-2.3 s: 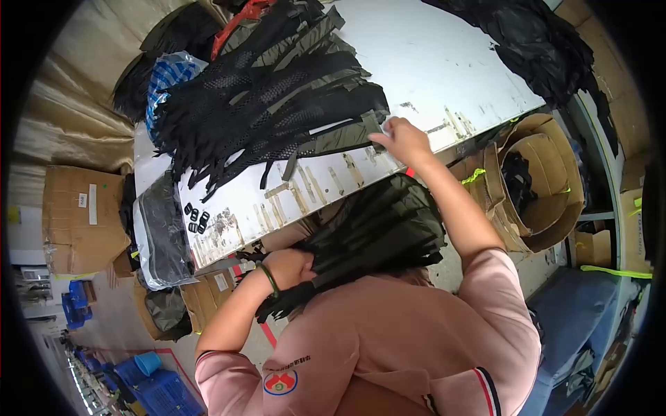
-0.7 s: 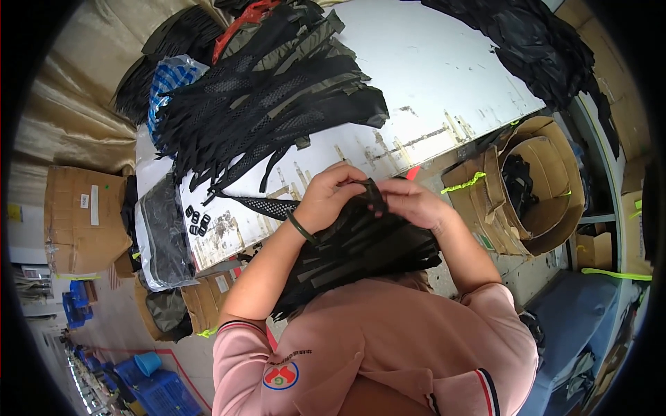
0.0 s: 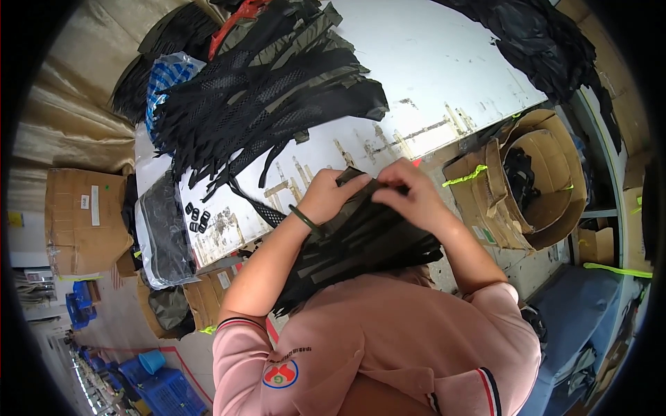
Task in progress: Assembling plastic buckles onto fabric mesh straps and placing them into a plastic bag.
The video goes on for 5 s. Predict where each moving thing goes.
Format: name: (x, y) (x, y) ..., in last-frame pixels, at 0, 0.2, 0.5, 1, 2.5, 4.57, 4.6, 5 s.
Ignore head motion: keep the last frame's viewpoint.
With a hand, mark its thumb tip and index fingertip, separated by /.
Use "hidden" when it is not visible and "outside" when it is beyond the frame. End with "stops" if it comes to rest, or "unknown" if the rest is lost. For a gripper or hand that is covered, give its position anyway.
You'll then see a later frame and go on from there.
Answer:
olive and black mesh strap: (338, 215) (346, 216) (362, 203) hidden hidden hidden hidden hidden
bundle of olive and black mesh straps: (359, 250) (359, 250) (359, 250) (326, 261) (276, 138) (255, 164) stops
clear plastic bag of black buckles: (164, 229) (164, 229) (164, 229) (164, 229) (164, 229) (115, 252) (115, 251) (120, 256)
left hand: (366, 186)/(367, 188) (372, 197)/(372, 190) (310, 248)/(306, 241) (345, 302)/(342, 297) (297, 147)/(309, 139) (61, 246)/(62, 247) (63, 246)/(64, 248) (65, 248)/(67, 239)
right hand: (379, 185)/(385, 181) (382, 191)/(387, 191) (446, 173)/(455, 178) (318, 238)/(321, 221) (288, 148)/(279, 118) (205, 235)/(195, 224) (206, 234)/(197, 224) (168, 224)/(164, 212)

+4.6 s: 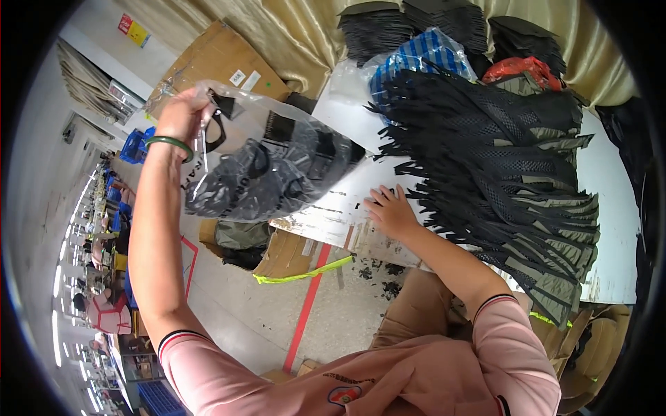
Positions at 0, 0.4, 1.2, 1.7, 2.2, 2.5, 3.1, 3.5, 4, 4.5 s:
clear plastic bag of black buckles: (271, 159) (272, 170) (304, 185) (331, 188) (324, 197) stops
left hand: (206, 98)/(207, 100) (211, 102)/(222, 96) (322, 161)/(327, 162) (319, 207)/(299, 183) (331, 216)/(313, 201) (331, 219)/(328, 218) (337, 217)/(331, 217) (332, 209)/(326, 210) (318, 197)/(320, 205) (348, 201)/(356, 192)
right hand: (370, 219)/(367, 203) (359, 187)/(355, 170) (324, 237)/(318, 239) (365, 199)/(370, 193) (349, 247)/(356, 251) (338, 236)/(347, 244) (343, 226)/(351, 229) (339, 214)/(346, 223) (353, 213)/(358, 222) (361, 211)/(368, 234)

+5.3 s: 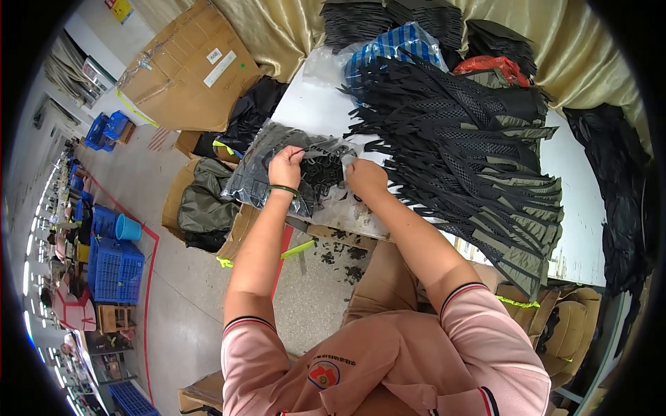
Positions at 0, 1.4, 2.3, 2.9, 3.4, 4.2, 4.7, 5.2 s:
left hand: (300, 153)/(298, 152) (363, 217)/(354, 188) (344, 232)/(339, 220) (317, 341)/(319, 342) (354, 354)/(356, 355) (341, 353)/(343, 353) (331, 358)/(334, 358) (341, 358)/(344, 360)
right hand: (352, 166)/(356, 173) (364, 209)/(358, 193) (357, 198)/(362, 182) (366, 193)/(373, 183) (367, 184)/(375, 172) (335, 229)/(320, 217) (353, 207)/(321, 196) (371, 176)/(348, 152)

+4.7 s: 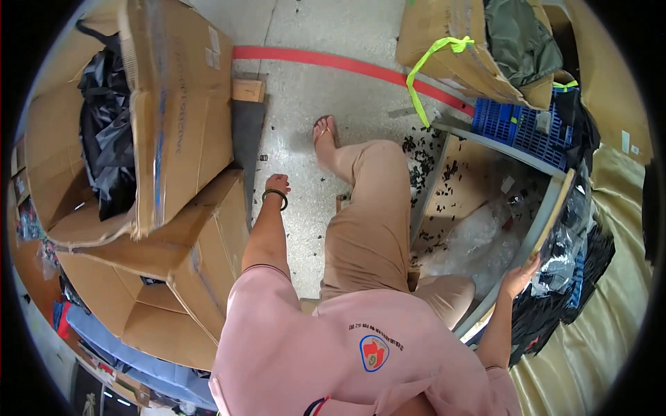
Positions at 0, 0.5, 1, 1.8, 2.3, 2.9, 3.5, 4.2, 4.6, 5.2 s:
black plastic buckle: (263, 158) (263, 158) (271, 158) (283, 149) (347, 109) hidden hidden hidden hidden hidden
left hand: (288, 175)/(287, 177) (276, 171)/(271, 171) (279, 159)/(268, 162) (284, 155)/(282, 159) (337, 108)/(334, 110) (538, 301)/(539, 298) (553, 258)/(548, 250) (529, 265)/(552, 268) (522, 266)/(547, 265) (530, 267)/(528, 269)
right hand: (522, 269)/(543, 255) (532, 282)/(551, 267) (540, 288)/(549, 283) (535, 285)/(544, 279) (514, 257)/(521, 259) (464, 314)/(474, 306) (441, 335)/(440, 328) (530, 274)/(529, 273) (525, 268)/(521, 266) (538, 292)/(519, 294)

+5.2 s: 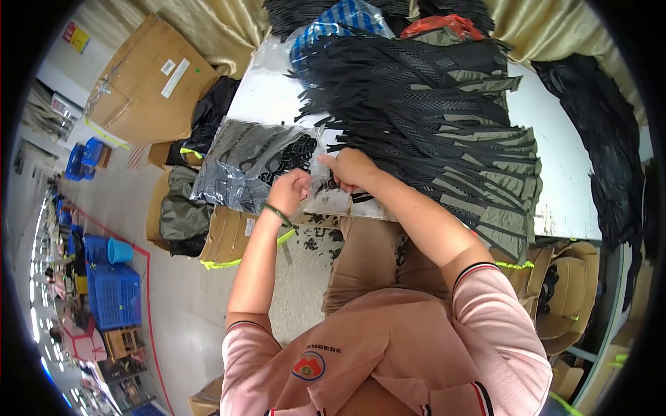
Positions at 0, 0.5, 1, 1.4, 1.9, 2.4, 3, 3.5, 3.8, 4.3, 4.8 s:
olive and black mesh strap: hidden hidden hidden hidden (426, 200) (447, 210) (403, 266) (357, 221) (362, 217) (411, 246) (417, 256)
black plastic buckle: hidden hidden hidden hidden hidden hidden hidden (347, 179) (347, 177) (377, 217) (377, 227)
left hand: (305, 182)/(309, 182) (332, 178)/(323, 171) (330, 175)/(319, 169) (330, 173)/(320, 167) (327, 173)/(316, 166) (402, 204)/(402, 194) (340, 253)/(338, 255) (349, 186)/(345, 176) (347, 185)/(343, 179) (367, 210)/(370, 215) (371, 217)/(375, 223)
right hand: (321, 155)/(340, 178) (329, 197)/(337, 200) (324, 188)/(337, 206) (329, 194)/(336, 198) (342, 216)/(346, 216) (484, 215)/(488, 206) (439, 270)/(441, 259) (364, 229)/(361, 232) (369, 222)/(367, 225) (391, 220)/(385, 221) (386, 234)/(383, 236)

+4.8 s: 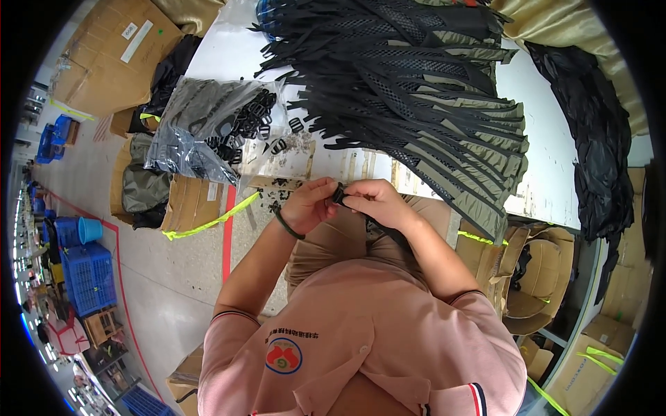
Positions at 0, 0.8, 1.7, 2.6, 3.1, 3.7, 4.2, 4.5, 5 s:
olive and black mesh strap: (383, 227) (368, 230) (366, 225) (360, 225) (355, 218) (423, 241) (427, 240) (367, 222) (363, 227)
black plastic buckle: (338, 193) (338, 201) (338, 199) (342, 208) (334, 199) (335, 198) (343, 201) (352, 199) (346, 211)
left hand: (331, 182)/(336, 189) (335, 192)/(342, 195) (334, 189)/(340, 194) (342, 194)/(346, 200) (337, 184)/(340, 191) (328, 191)/(326, 190) (335, 201)/(333, 200) (346, 206)/(344, 201) (345, 222)/(341, 211)
right hand: (348, 202)/(344, 204) (346, 210)/(343, 216) (347, 205)/(343, 206) (351, 213)/(352, 210) (345, 204)/(343, 198) (339, 206)/(344, 194) (344, 210)/(352, 198) (352, 208)/(364, 199) (343, 197)/(343, 196)

